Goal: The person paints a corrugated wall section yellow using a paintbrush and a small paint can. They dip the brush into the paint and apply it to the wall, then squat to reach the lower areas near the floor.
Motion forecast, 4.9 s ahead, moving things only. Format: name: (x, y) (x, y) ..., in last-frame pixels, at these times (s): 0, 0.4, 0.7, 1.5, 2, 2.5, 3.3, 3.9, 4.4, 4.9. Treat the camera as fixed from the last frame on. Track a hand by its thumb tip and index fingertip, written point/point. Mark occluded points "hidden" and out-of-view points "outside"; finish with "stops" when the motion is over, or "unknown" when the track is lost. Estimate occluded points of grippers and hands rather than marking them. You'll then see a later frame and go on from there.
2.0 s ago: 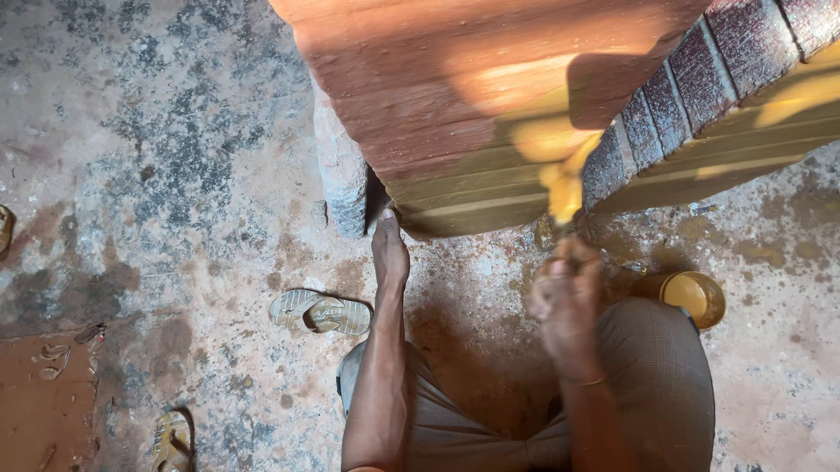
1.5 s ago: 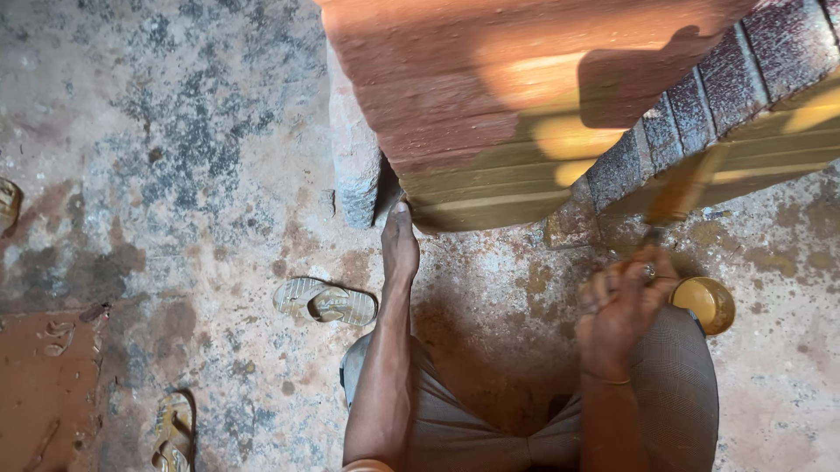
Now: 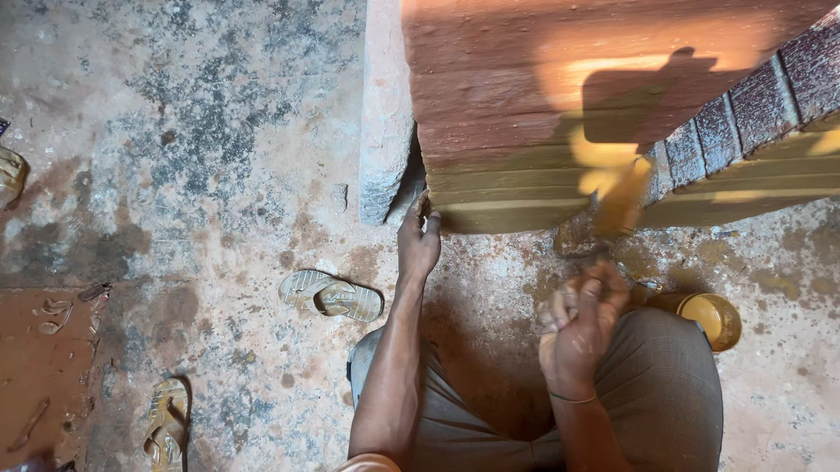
flat paintbrush with wooden handle: (614, 220) (398, 241) (581, 213) (589, 208) (429, 238) (592, 213) (540, 215) (624, 218) (553, 205) (462, 231)
right hand: (594, 282)/(600, 264) (425, 289)/(425, 269) (564, 276)/(573, 257) (566, 281)/(580, 261) (465, 290)/(459, 265) (564, 274)/(565, 265) (519, 286)/(531, 254) (582, 273)/(594, 265) (544, 270)/(555, 245) (482, 299)/(481, 271)

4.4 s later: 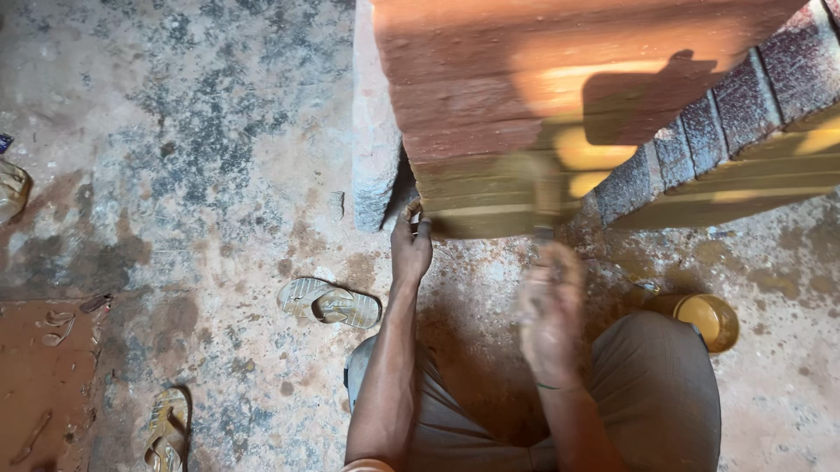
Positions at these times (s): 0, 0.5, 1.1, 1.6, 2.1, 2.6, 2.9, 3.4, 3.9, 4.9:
flat paintbrush with wooden handle: (543, 212) (454, 239) (557, 214) (650, 227) (530, 216) (493, 228) (587, 218) (443, 247) (586, 218) (458, 247)
left hand: (424, 219)/(418, 201) (425, 216)/(417, 198) (431, 216)/(405, 201) (433, 215)/(420, 198) (435, 218)/(421, 199) (434, 215)/(410, 197) (438, 217)/(420, 199) (439, 216)/(417, 202) (439, 213)/(402, 201) (437, 215)/(400, 201)
right hand: (536, 277)/(546, 251) (474, 306)/(474, 278) (535, 285)/(541, 262) (608, 280)/(624, 267) (534, 290)/(540, 263) (508, 302)/(510, 274) (564, 287)/(571, 266) (479, 303)/(478, 277) (561, 287)/(571, 264) (489, 302)/(484, 274)

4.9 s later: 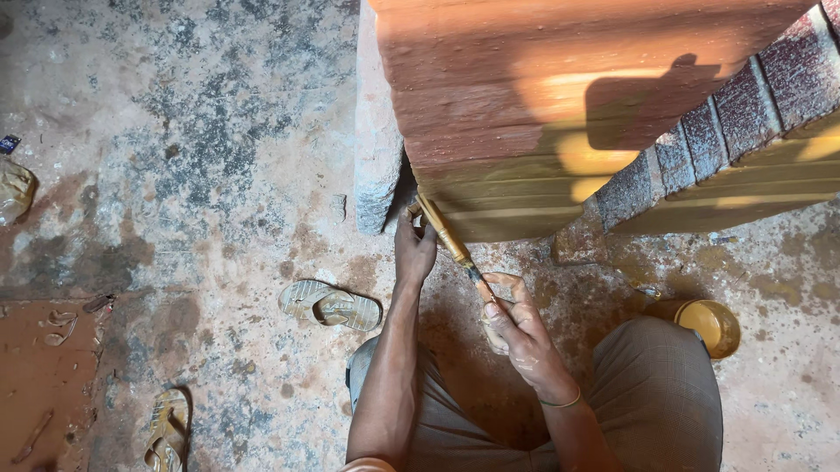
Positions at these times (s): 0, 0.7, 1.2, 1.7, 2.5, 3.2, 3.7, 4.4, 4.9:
flat paintbrush with wooden handle: (458, 252) (485, 237) (630, 230) (579, 221) (620, 222) (584, 222) (444, 237) (524, 221) (623, 235)
left hand: (438, 220)/(402, 207) (434, 221)/(415, 206) (435, 220)/(419, 205) (439, 218)/(416, 202) (437, 221)/(419, 209) (439, 223)/(404, 209) stops
right hand: (487, 306)/(483, 279) (507, 301)/(509, 275) (603, 283)/(615, 270) (557, 291)/(564, 268) (603, 285)/(608, 267) (564, 288)/(574, 267) (464, 302)/(463, 277) (521, 292)/(527, 272) (604, 294)/(612, 274)

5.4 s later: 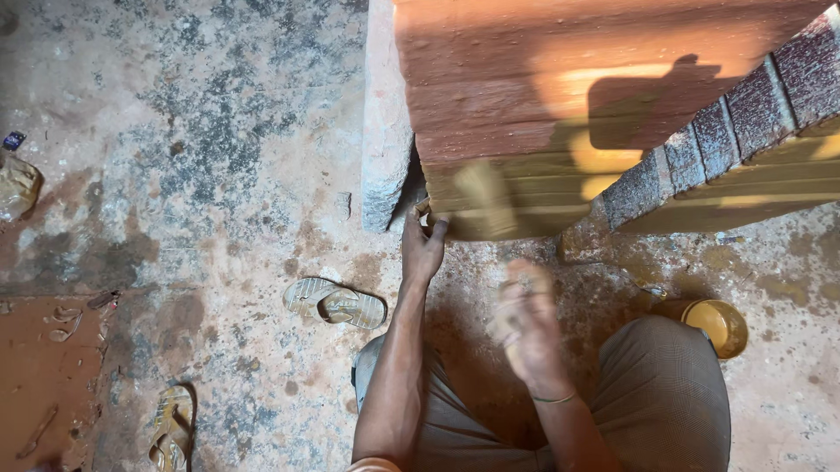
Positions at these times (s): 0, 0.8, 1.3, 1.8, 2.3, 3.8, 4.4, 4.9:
flat paintbrush with wooden handle: (500, 220) (546, 223) (465, 241) (624, 228) (591, 231) (627, 244) (591, 225) (451, 246)
left hand: (447, 219)/(428, 205) (441, 220)/(422, 205) (442, 219)/(404, 204) (446, 219)/(429, 204) (443, 220)/(428, 203) (419, 214)/(420, 206) (428, 214)/(410, 199) (436, 215)/(408, 207)
right hand: (514, 296)/(512, 271) (539, 291)/(549, 264) (489, 311)/(490, 280) (596, 286)/(607, 272) (565, 289)/(574, 274) (589, 285)/(600, 275) (566, 292)/(574, 278) (473, 307)/(476, 277)

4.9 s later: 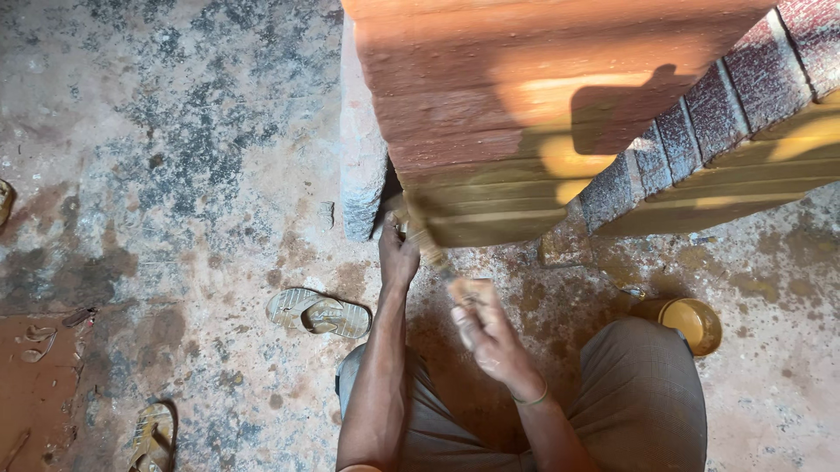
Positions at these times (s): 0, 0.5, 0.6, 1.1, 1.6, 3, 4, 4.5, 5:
flat paintbrush with wooden handle: (432, 250) (624, 223) (563, 223) (599, 228) (452, 253) (514, 230) (388, 273) (602, 233) (576, 246)
left hand: (417, 220)/(391, 214) (415, 225)/(405, 207) (414, 226)/(407, 209) (415, 222)/(395, 207) (411, 225)/(409, 212) (414, 227)/(388, 213) (410, 225)/(408, 218) stops
right hand: (456, 310)/(458, 280) (589, 281)/(602, 270) (541, 285)/(550, 266) (579, 280)/(588, 266) (477, 305)/(478, 283) (508, 311)/(520, 283) (428, 323)/(425, 296) (565, 292)/(569, 282) (588, 325)/(596, 292)

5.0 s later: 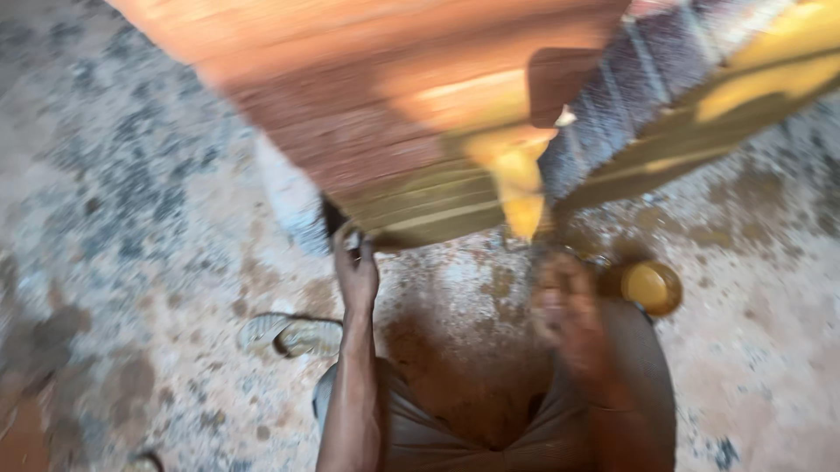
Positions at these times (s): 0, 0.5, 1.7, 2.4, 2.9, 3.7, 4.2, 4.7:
flat paintbrush with wooden handle: (528, 220) (688, 305) (652, 304) (757, 340) (720, 339) (723, 331) (492, 218) (774, 105)
left hand: (368, 233)/(354, 219) (501, 269)/(501, 223) (562, 273)/(569, 220) (562, 268)/(562, 212) (559, 268)/(555, 211) (530, 274)/(535, 231) (310, 324)/(253, 283) (223, 295)/(186, 197)
right hand: (551, 300)/(555, 263) (707, 349)/(707, 331) (657, 314)/(649, 315) (784, 406)/(783, 373) (724, 384)/(725, 363) (731, 375)/(726, 368) (568, 275)/(540, 231) outside/(807, 116)

